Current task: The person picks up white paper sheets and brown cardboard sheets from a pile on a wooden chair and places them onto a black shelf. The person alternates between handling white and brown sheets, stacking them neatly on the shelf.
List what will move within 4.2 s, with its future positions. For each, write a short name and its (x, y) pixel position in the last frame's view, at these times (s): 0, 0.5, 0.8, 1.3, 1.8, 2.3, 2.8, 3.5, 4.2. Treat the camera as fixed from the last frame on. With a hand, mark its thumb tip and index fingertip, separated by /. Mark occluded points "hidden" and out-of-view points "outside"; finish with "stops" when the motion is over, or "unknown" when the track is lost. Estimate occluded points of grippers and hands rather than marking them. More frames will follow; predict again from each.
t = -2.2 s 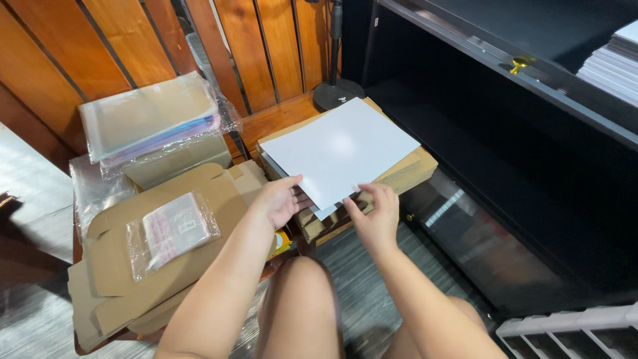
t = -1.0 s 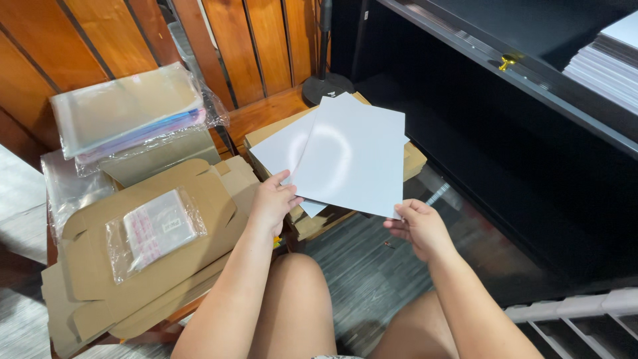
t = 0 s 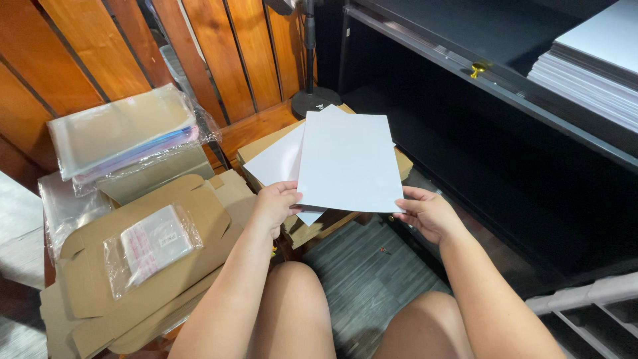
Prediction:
white paper sheet: (349, 160) (355, 141) (387, 101) (547, 34) outside outside outside outside (570, 44)
left hand: (301, 196)/(297, 185) (299, 176)/(297, 159) (323, 143)/(320, 119) (441, 54)/(437, 43) (554, 23)/(551, 15) (590, 17)/(589, 10) (586, 21)/(586, 16) (583, 29)/(580, 26) (571, 61)/(561, 34)
right hand: (394, 202)/(394, 190) (408, 190)/(408, 170) (452, 158)/(453, 135) (624, 109)/(627, 82) outside outside outside outside outside

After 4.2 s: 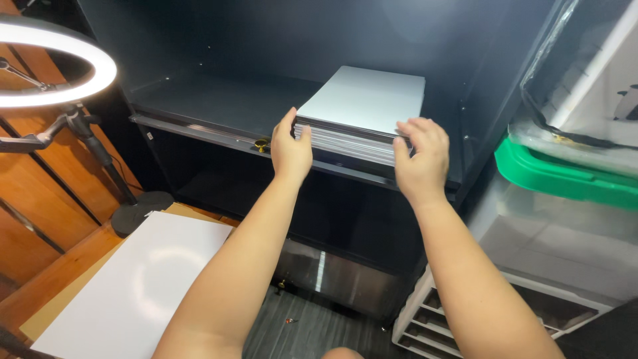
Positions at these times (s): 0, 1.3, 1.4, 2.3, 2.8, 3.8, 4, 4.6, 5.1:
white paper sheet: (145, 279) (145, 279) (145, 279) (138, 293) (144, 291) (154, 290) stops
left hand: (307, 130)/(293, 112) outside/(117, 355) outside outside outside outside outside outside outside
right hand: (398, 139)/(398, 125) (255, 250)/(253, 243) (229, 285)/(227, 276) outside (174, 354)/outside (210, 330)/(222, 304) (214, 329)/(225, 303) (221, 315)/(228, 301) (227, 314)/(234, 299)

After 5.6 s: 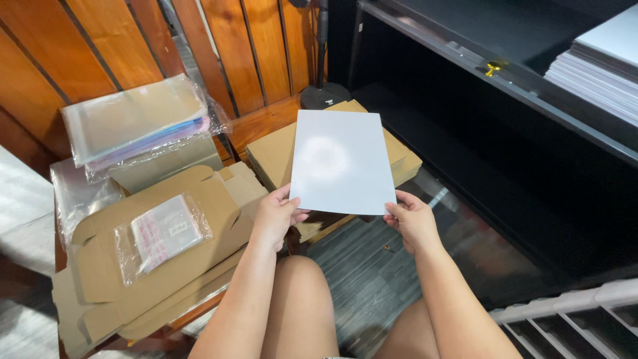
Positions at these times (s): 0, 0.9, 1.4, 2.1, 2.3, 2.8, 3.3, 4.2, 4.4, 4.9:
white paper sheet: (341, 160) (478, 34) (628, 23) outside outside (637, 49) (633, 51) (611, 42) stops
left hand: (297, 200)/(291, 187) (421, 46)/(423, 35) (588, 19)/outside (618, 14)/(618, 1) (612, 16)/(612, 4) (613, 22)/(607, 15) (589, 29)/(582, 25) (610, 112)/outside (603, 111)/outside (609, 152)/(619, 104)
right hand: (387, 204)/(393, 193) (619, 104)/(634, 68) outside outside outside outside outside outside outside outside

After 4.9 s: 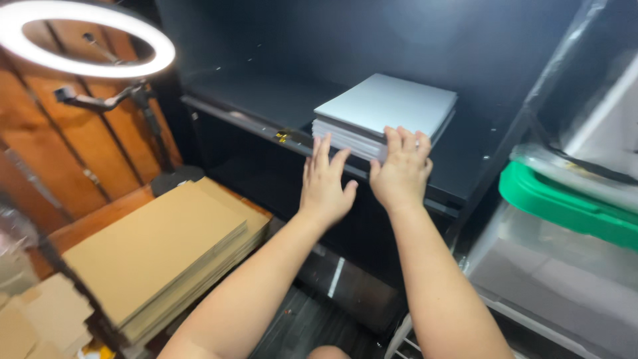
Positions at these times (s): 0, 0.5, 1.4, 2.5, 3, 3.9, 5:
brown cardboard sheet: (159, 246) (159, 246) (159, 246) (152, 235) (152, 238) (163, 236) (159, 188)
left hand: (356, 186)/(347, 152) (163, 269)/(160, 260) (78, 262)/(70, 254) (89, 255)/(71, 246) (85, 266)/(68, 265) (102, 294)/(98, 285) (84, 254)/(77, 236)
right hand: (373, 166)/(385, 132) (371, 171)/(391, 130) (210, 270)/(208, 264) (140, 315)/(146, 290) (168, 301)/(173, 284) (224, 272)/(231, 263) (229, 232)/(236, 217)

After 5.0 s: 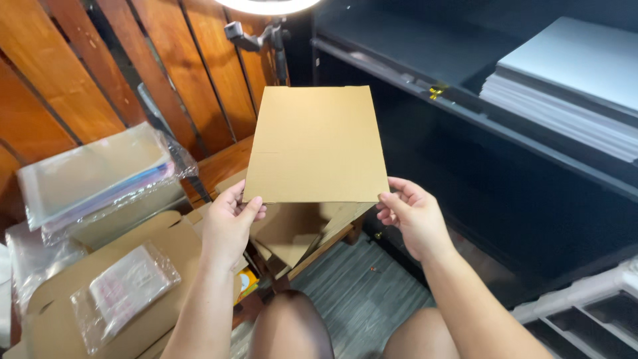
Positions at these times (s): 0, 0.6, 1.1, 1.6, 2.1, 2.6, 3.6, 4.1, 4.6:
brown cardboard sheet: (316, 143) (485, 40) (622, 28) (604, 50) (604, 53) (564, 56) stops
brown cardboard sheet: (289, 229) (289, 229) (289, 229) (289, 229) (289, 229) (289, 229) (289, 229) (294, 193) (293, 193)
left hand: (258, 199)/(247, 181) (393, 93)/(377, 79) (528, 63)/(492, 37) (523, 71)/(493, 51) (515, 62)/(493, 55) (509, 60)/(474, 53) (275, 221)/(264, 211) (286, 234)/(277, 223) (270, 224)/(261, 211)
right hand: (381, 195)/(384, 180) (568, 117)/(574, 99) outside outside outside outside (356, 230)/(353, 229) (305, 247)/(306, 255) (299, 252)/(313, 257)

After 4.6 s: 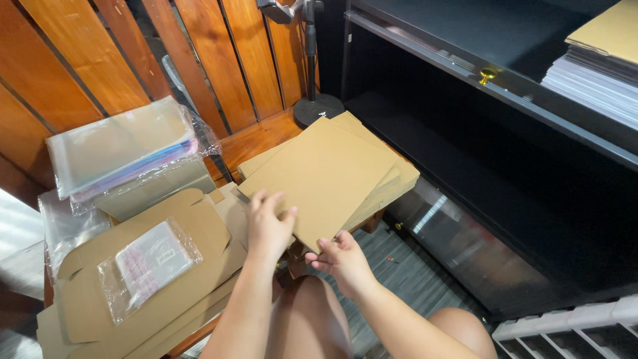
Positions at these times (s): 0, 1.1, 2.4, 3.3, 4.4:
brown cardboard sheet: (319, 179) (324, 167) (332, 168) (430, 76) outside
left hand: (291, 209)/(283, 195) (279, 213)/(258, 199) (297, 217)/(273, 197) (370, 143)/(332, 111) (607, 27)/outside
right hand: (320, 240)/(335, 246) (371, 219)/(377, 206) (384, 212)/(392, 195) (489, 146)/(521, 105) outside

